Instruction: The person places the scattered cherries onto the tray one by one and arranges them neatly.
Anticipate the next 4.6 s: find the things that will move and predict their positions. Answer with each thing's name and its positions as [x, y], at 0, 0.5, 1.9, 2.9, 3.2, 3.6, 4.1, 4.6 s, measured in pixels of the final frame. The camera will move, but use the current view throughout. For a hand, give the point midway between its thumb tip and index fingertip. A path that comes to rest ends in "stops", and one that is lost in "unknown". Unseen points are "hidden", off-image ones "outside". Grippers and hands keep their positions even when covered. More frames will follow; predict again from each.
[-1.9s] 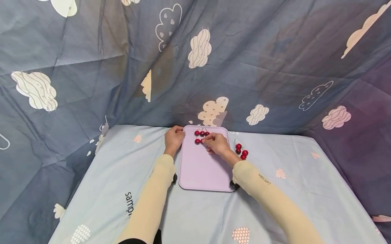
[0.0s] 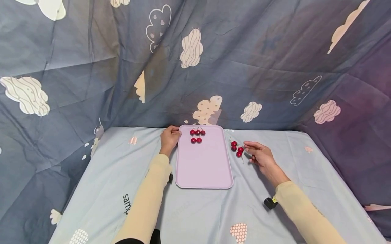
red cherry: [241, 150] [241, 150] [238, 149] [230, 140] [221, 139] [207, 139] [204, 142] [204, 141]
right hand: [251, 146] [248, 149] [242, 148] [235, 139] [226, 138] [213, 138] [209, 142] [209, 140]

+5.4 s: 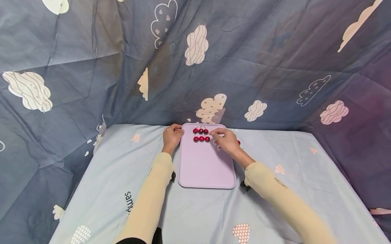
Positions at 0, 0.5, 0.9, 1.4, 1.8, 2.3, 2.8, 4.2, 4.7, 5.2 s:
red cherry: [239, 155] [239, 155] [239, 155] [239, 155] [239, 154] [240, 154] [239, 155] [206, 145] [197, 150] [197, 147]
right hand: [218, 134] [229, 132] [242, 140] [249, 151] [248, 154] [245, 155] [245, 155] [212, 147] [203, 151] [202, 149]

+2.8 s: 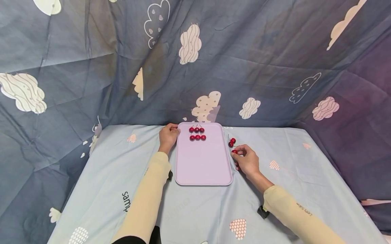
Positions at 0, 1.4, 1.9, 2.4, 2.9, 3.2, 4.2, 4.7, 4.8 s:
red cherry: [235, 152] [202, 144] [193, 148] stops
right hand: [240, 152] [207, 145] [199, 149] [198, 147] [198, 146] [198, 146] [228, 138] [240, 142] [239, 142]

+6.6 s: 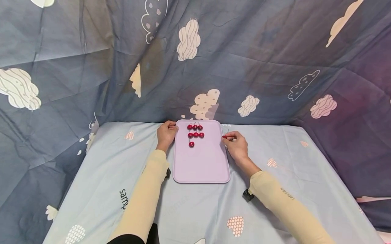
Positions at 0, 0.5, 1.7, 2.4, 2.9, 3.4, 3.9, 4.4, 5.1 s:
red cherry: [224, 137] [206, 140] [197, 143] stops
right hand: [230, 137] [212, 141] [203, 144] [203, 144] [214, 139] [237, 131] [240, 134] [236, 137] [236, 138]

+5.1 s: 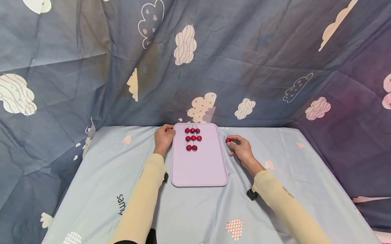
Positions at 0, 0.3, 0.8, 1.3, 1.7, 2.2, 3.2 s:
red cherry: [229, 140] [226, 139] [209, 141] [202, 146] stops
right hand: [234, 140] [231, 138] [215, 142] [208, 147] [206, 147] [205, 147] [210, 146]

